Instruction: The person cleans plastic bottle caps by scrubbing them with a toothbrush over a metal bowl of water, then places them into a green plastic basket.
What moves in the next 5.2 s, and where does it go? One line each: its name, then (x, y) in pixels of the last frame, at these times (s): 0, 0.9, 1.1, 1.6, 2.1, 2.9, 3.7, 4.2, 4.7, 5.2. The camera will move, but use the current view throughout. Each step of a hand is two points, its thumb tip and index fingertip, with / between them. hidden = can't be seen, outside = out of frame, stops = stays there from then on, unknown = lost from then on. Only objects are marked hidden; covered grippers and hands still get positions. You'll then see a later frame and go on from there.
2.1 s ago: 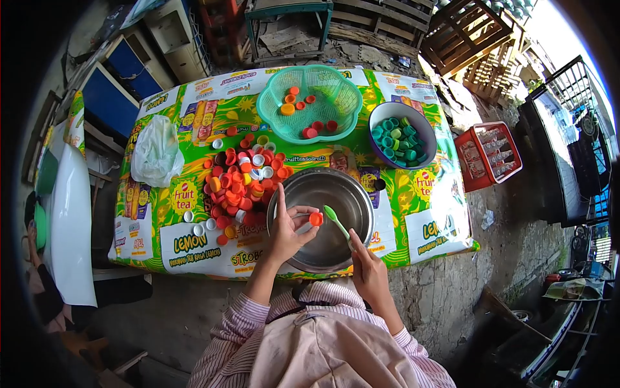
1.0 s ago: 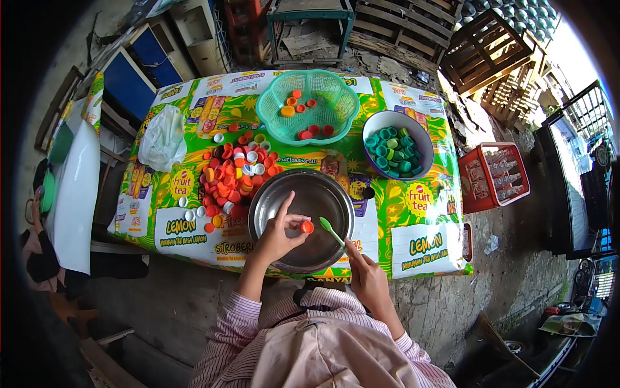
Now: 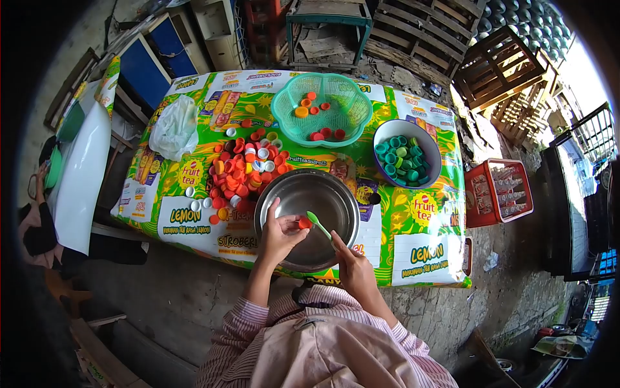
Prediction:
green toothbrush: (323, 228) (322, 230) (320, 230) (324, 229) (314, 239) (337, 227) (317, 230) (327, 218) (329, 225) (336, 223)
orange-red bottle cap: (304, 223) (305, 222) (304, 222) (305, 221) (304, 224) (311, 220) (303, 213) (302, 208) (298, 224) (297, 198)
left hand: (305, 229)/(278, 197) (303, 229)/(284, 196) (303, 228)/(298, 205) (303, 229)/(297, 207) (307, 232)/(287, 199) (311, 226)/(309, 206) (292, 217)/(302, 205) (290, 204)/(305, 198) (302, 229)/(307, 217) (290, 201)/(301, 190)

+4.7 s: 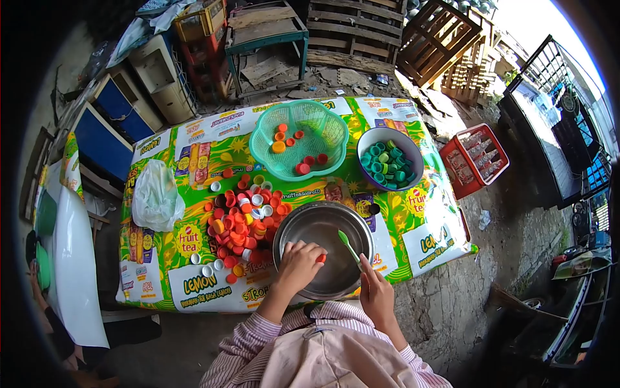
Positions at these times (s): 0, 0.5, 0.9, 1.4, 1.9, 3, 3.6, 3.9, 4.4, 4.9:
green toothbrush: (352, 250) (357, 247) (356, 245) (356, 255) (339, 260) (382, 239) (386, 237) (385, 237) (380, 241) (382, 246)
orange-red bottle cap: (321, 258) (319, 238) (309, 193) hidden hidden hidden hidden hidden hidden hidden
left hand: (326, 262)/(327, 249) (315, 243)/(320, 229) (309, 199)/(310, 188) (257, 188)/(251, 177) (278, 225)/(276, 220) (329, 258)/(323, 244) (324, 262)/(322, 251) (326, 262)/(322, 249) (325, 265)/(322, 252) (330, 262)/(326, 251)
right hand: (362, 277)/(363, 255) (365, 275)/(369, 252) (366, 273)/(369, 250) (366, 281)/(368, 260) (353, 284)/(351, 264) (401, 257)/(394, 240) (406, 254)/(398, 236) (405, 253)/(397, 235) (402, 255)/(393, 239) (403, 260)/(395, 244)

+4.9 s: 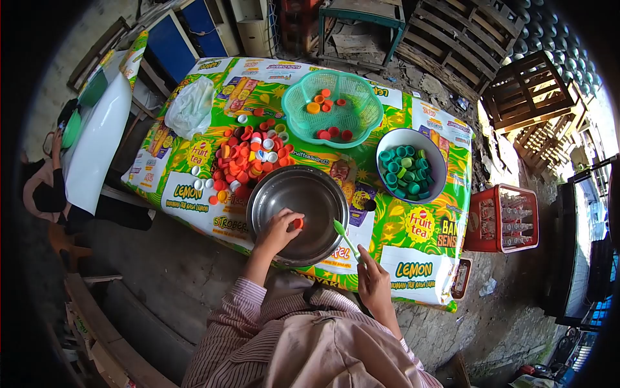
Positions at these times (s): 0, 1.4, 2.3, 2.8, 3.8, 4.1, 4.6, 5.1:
green toothbrush: (347, 240) (312, 218) (297, 225) (303, 223) (307, 219) (298, 227) (300, 228) (309, 223)
orange-red bottle cap: (297, 223) (291, 209) (287, 212) (288, 212) (291, 210) (293, 209) (293, 210) (289, 216)
left hand: (299, 230)/(301, 218) (281, 211)/(291, 200) (279, 215)/(288, 207) (281, 215)/(289, 205) (282, 212)/(294, 208) (283, 213)/(294, 205) (287, 218)/(294, 208) (290, 225)/(288, 195)
right hand: (361, 267)/(360, 246) (321, 251)/(321, 227) (307, 256)/(308, 232) (310, 256)/(313, 231) (315, 253)/(319, 228) (309, 259)/(310, 234) (315, 259)/(318, 234) (318, 257)/(317, 232)

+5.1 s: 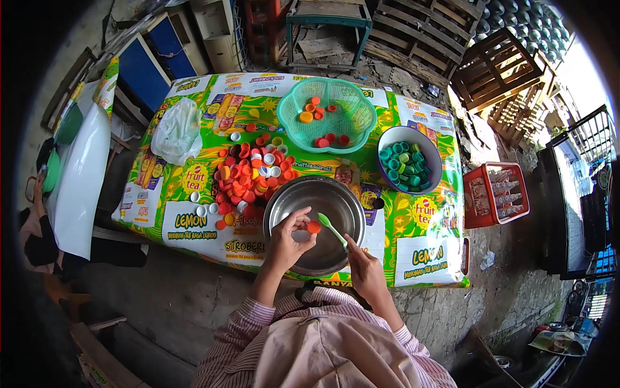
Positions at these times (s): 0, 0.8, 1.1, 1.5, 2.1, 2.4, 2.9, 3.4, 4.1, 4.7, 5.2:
green toothbrush: (333, 230) (341, 231) (338, 235) (336, 234) (344, 238) (348, 231) (363, 239) (347, 236) (332, 239) (346, 234) (353, 245)
orange-red bottle cap: (313, 227) (314, 225) (314, 225) (314, 226) (316, 223) (315, 182) (316, 99) hidden hidden hidden hidden
orange-red bottle cap: (221, 225) (221, 225) (221, 225) (221, 225) (221, 225) (221, 225) hidden hidden (219, 224) (228, 224) (308, 232)
left hand: (315, 236)/(308, 207) (315, 232)/(293, 194) (316, 231)/(294, 193) (315, 233)/(295, 195) (319, 232)/(318, 216) (319, 190)/(314, 177) (321, 103)/(297, 83) (228, 181)/(223, 171) (224, 234)/(213, 222) (237, 229)/(227, 220) (310, 237)/(314, 221)
right hand: (347, 261)/(344, 237) (352, 262)/(352, 238) (351, 265)/(352, 240) (348, 265)/(348, 241) (356, 264)/(357, 241) (362, 258)/(363, 236) (370, 267)/(375, 247) (359, 261)/(359, 241) (347, 264)/(344, 241) (358, 260)/(358, 240) (365, 269)/(367, 248)

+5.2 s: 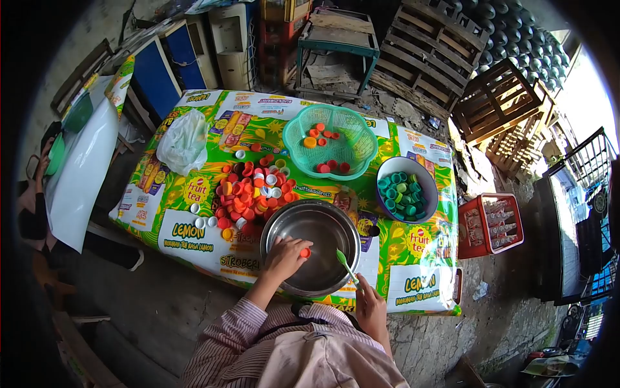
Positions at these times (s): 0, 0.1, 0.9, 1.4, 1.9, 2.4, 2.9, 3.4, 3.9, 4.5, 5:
green toothbrush: (348, 269) (346, 268) (329, 262) (321, 259) (317, 259) (320, 259) (319, 258) (330, 250) (326, 252) (320, 253) (323, 249)
orange-red bottle cap: (304, 253) (304, 255) (310, 251) (304, 253) (304, 248) (308, 247) (301, 249) (311, 245) (310, 242) (308, 235) (313, 246)
left hand: (305, 259)/(311, 244) (305, 261)/(310, 242) (314, 258)/(304, 219) (307, 259)/(285, 221) (309, 254)/(284, 215) (313, 255)/(284, 213) (306, 256)/(278, 215) (305, 246)/(310, 243) (299, 239)/(310, 235) (298, 237)/(308, 232) (308, 241)/(312, 242)
right hand: (358, 293)/(361, 273) (356, 294)/(358, 274) (340, 290)/(340, 267) (335, 287)/(331, 265) (335, 288)/(328, 265) (337, 286)/(332, 264) (334, 283)/(330, 262) (341, 280)/(340, 257) (337, 280)/(336, 259) (335, 280)/(334, 259) (342, 276)/(339, 253)

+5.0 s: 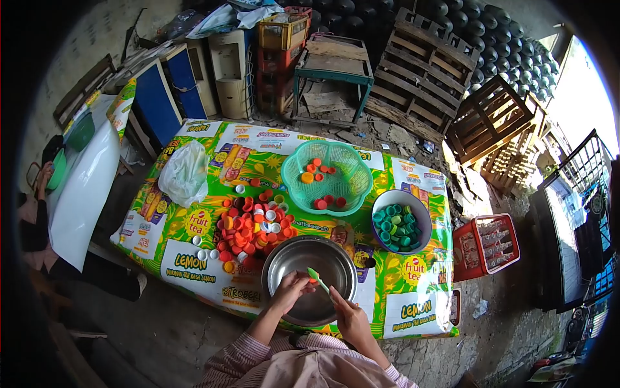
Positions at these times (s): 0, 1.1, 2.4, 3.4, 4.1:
green toothbrush: (322, 283) (337, 288) (330, 286) (325, 293) (341, 289)
orange-red bottle cap: (225, 256) (225, 256) (225, 256) hidden (274, 278)
left hand: (307, 275)/(311, 275) (314, 281)/(313, 277) (235, 271)/(227, 265) (241, 253)/(240, 247) (281, 284)/(270, 273)
right hand: (339, 307)/(336, 287) (348, 313)/(349, 296) (342, 308)/(340, 292) (329, 318)/(331, 302) (349, 312)/(350, 296)

